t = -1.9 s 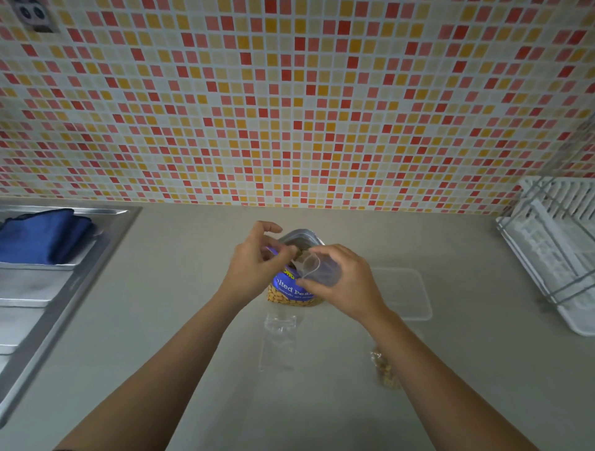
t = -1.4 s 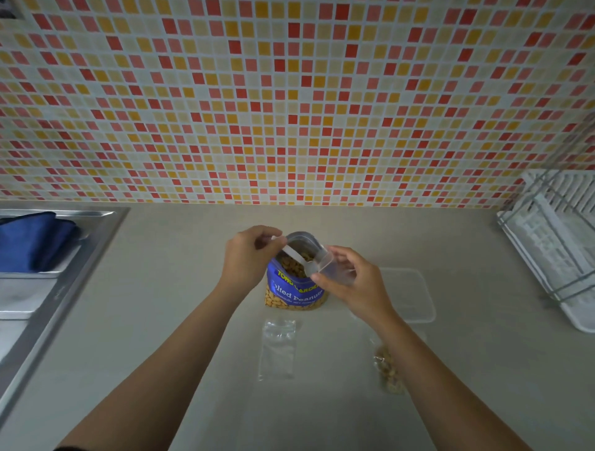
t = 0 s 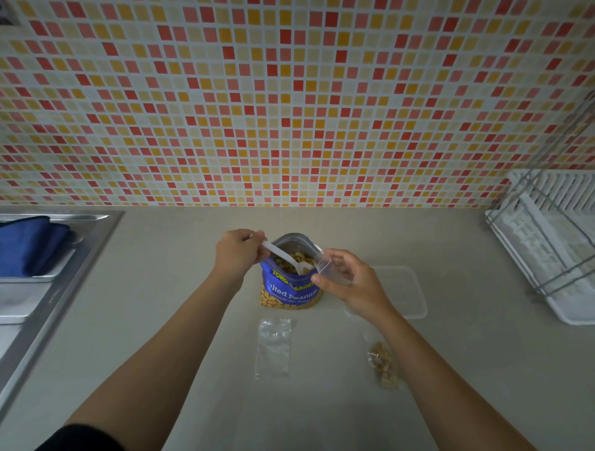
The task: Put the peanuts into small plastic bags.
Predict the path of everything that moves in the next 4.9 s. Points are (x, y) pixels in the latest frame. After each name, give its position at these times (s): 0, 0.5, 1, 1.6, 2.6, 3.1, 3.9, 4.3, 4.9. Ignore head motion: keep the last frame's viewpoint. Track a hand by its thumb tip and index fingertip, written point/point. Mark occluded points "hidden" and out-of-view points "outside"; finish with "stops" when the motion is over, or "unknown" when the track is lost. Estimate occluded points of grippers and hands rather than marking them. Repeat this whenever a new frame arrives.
white plastic spoon: (284, 256) (268, 244) (275, 222) (291, 246) (289, 257) (270, 249) (290, 224) (286, 225) (281, 257)
small clear zip bag: (331, 268) (324, 255) (310, 249) (332, 257) (335, 263) (330, 258) (313, 248) (339, 269) (348, 303)
left hand: (256, 230)/(265, 240) (225, 222)/(234, 227) (251, 191)/(257, 197) (287, 240)/(288, 242) (260, 232)/(270, 242) (228, 229)/(237, 235) (275, 191)/(277, 198) (235, 208)/(248, 214) (320, 294)/(319, 285)
right hand: (311, 278)/(322, 254) (303, 266)/(320, 236) (288, 254)/(305, 231) (311, 261)/(326, 242) (314, 269)/(325, 250) (309, 267)/(326, 237) (291, 251)/(310, 230) (320, 256)/(340, 255) (337, 272)/(359, 284)

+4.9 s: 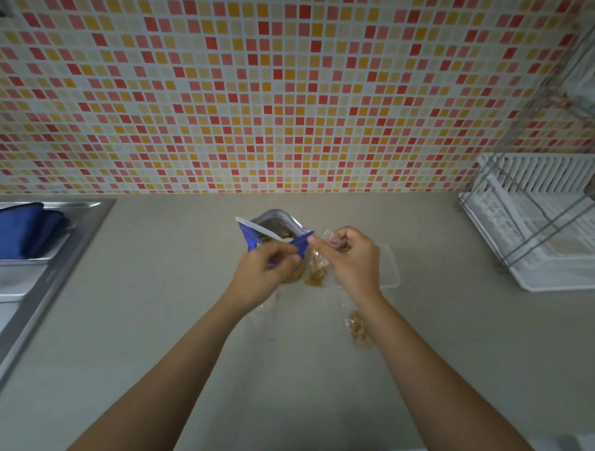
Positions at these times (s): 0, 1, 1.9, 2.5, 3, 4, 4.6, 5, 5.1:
small clear zip bag: (319, 262) (330, 322) stops
small clear zip bag: (261, 321) (261, 321) (263, 320) (261, 317) (285, 265) (280, 234) (288, 215) stops
left hand: (296, 258)/(296, 251) (319, 330)/(319, 311) (253, 323)/(254, 323) (249, 293)/(255, 284) (267, 251)/(276, 248) (249, 217)/(257, 203) (256, 202)/(264, 196) (258, 209)/(266, 207) (256, 210)/(266, 205)
right hand: (310, 238)/(330, 248) (341, 316)/(343, 313) (271, 302)/(271, 300) (262, 292)/(269, 282) (290, 269)/(296, 247) (289, 233)/(288, 202) (305, 218)/(306, 192) (318, 214)/(323, 191) (310, 210)/(324, 183)

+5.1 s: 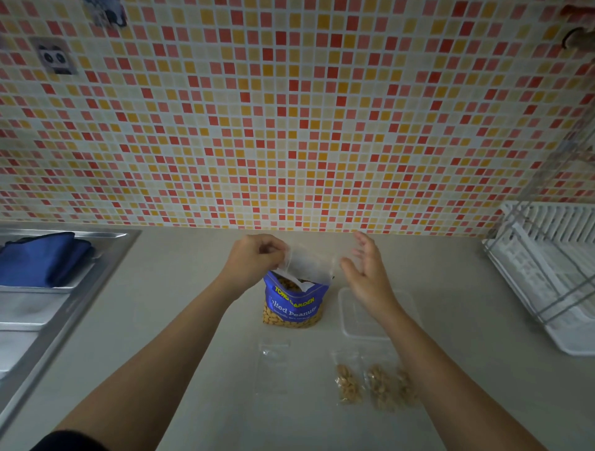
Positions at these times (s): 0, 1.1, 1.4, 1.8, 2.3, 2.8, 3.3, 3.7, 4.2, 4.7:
white plastic spoon: (292, 279) (292, 279) (292, 279) (291, 273) (285, 269) (289, 275) (288, 268) (287, 271) (286, 269) (266, 256)
small clear zip bag: (311, 265) (312, 275) (316, 274) (330, 276) (332, 277) (333, 276) (337, 276) (335, 277) (336, 277) (327, 273)
left hand: (278, 255)/(288, 251) (294, 270)/(290, 242) (294, 254)/(285, 238) (274, 253)/(271, 256) (281, 246)/(282, 255) (267, 257)/(275, 263) (277, 245)/(280, 250) (277, 256)/(285, 264) (265, 254)/(274, 259) (237, 240)/(244, 243)
right hand: (332, 258)/(347, 231) (291, 289)/(305, 259) (301, 283)/(313, 260) (310, 283)/(322, 266) (313, 282)/(324, 267) (314, 281)/(326, 266) (319, 282)/(327, 268) (316, 282)/(327, 268) (317, 284)/(327, 268) (309, 285)/(321, 261)

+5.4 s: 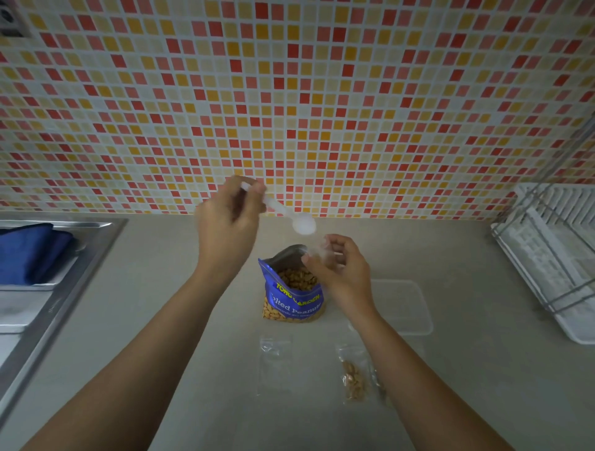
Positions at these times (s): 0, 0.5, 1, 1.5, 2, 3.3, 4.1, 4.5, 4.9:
white plastic spoon: (281, 207) (292, 270) (289, 265) (265, 246) (286, 226) (278, 308) stops
small clear zip bag: (324, 257) (336, 273) (343, 274) (326, 271) (320, 256) (328, 368) hidden hidden hidden
left hand: (251, 182)/(257, 191) (275, 247)/(278, 258) (261, 248)/(270, 252) (228, 230)/(237, 232) (261, 199)/(267, 205) (322, 378)/(325, 380) (260, 345)/(265, 330) (257, 347)/(259, 347) (257, 349)/(263, 350)
right hand: (303, 259)/(324, 239) (317, 282)/(331, 265) (320, 281)/(334, 263) (309, 282)/(324, 256) (301, 260)/(322, 238) (338, 371)/(338, 367) (289, 356)/(293, 335) (283, 355)/(286, 339) (284, 348)/(288, 332)

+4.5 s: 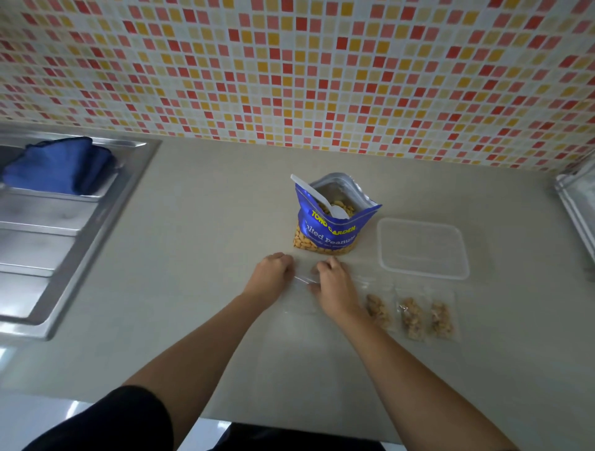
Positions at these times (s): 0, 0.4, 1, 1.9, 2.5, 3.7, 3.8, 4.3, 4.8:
small clear zip bag: (304, 285) (306, 288) (387, 239) (394, 221) (404, 213) (389, 202) (389, 195) (374, 182) (370, 184)
left hand: (287, 271)/(289, 272) (288, 272)/(293, 274) (359, 195)/(365, 202) (356, 197)/(372, 185) (356, 194)/(357, 195) (337, 184)/(348, 188) (339, 173)/(348, 181) (331, 168)/(336, 167) (337, 177)/(344, 176)
right hand: (311, 282)/(315, 268) (313, 275)/(318, 261) (381, 209)/(391, 170) (392, 210)/(410, 168) (437, 223)/(412, 185) (400, 195)/(421, 170) (401, 191)/(419, 166) (392, 193)/(405, 161) (343, 211)/(362, 157)

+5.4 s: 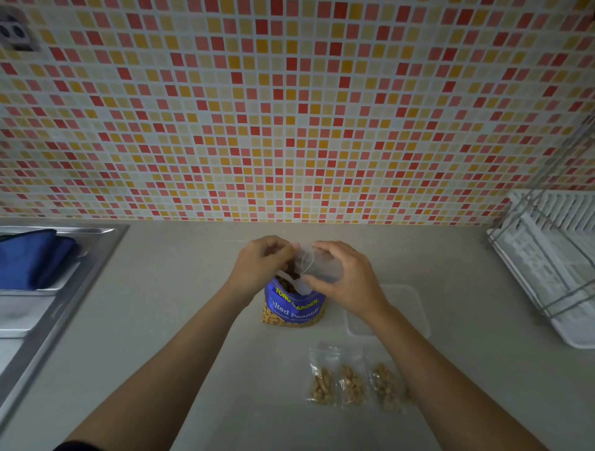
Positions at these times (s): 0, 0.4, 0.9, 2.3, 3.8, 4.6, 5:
white plastic spoon: (292, 281) (289, 278) (283, 262) (291, 272) (270, 232) (294, 277) (292, 273)
small clear zip bag: (319, 264) (332, 273) (332, 278) (339, 282) (333, 264) (337, 280) (337, 280)
left hand: (295, 246)/(294, 253) (277, 262)/(261, 263) (287, 244)/(285, 248) (266, 251)/(272, 259) (252, 202)/(257, 208) (282, 257)/(282, 263) (276, 250)/(282, 264)
right hand: (302, 276)/(312, 245) (313, 284)/(324, 258) (314, 290)/(323, 265) (320, 289)/(328, 263) (313, 267)/(328, 248) (318, 289)/(326, 265) (319, 288)/(326, 266)

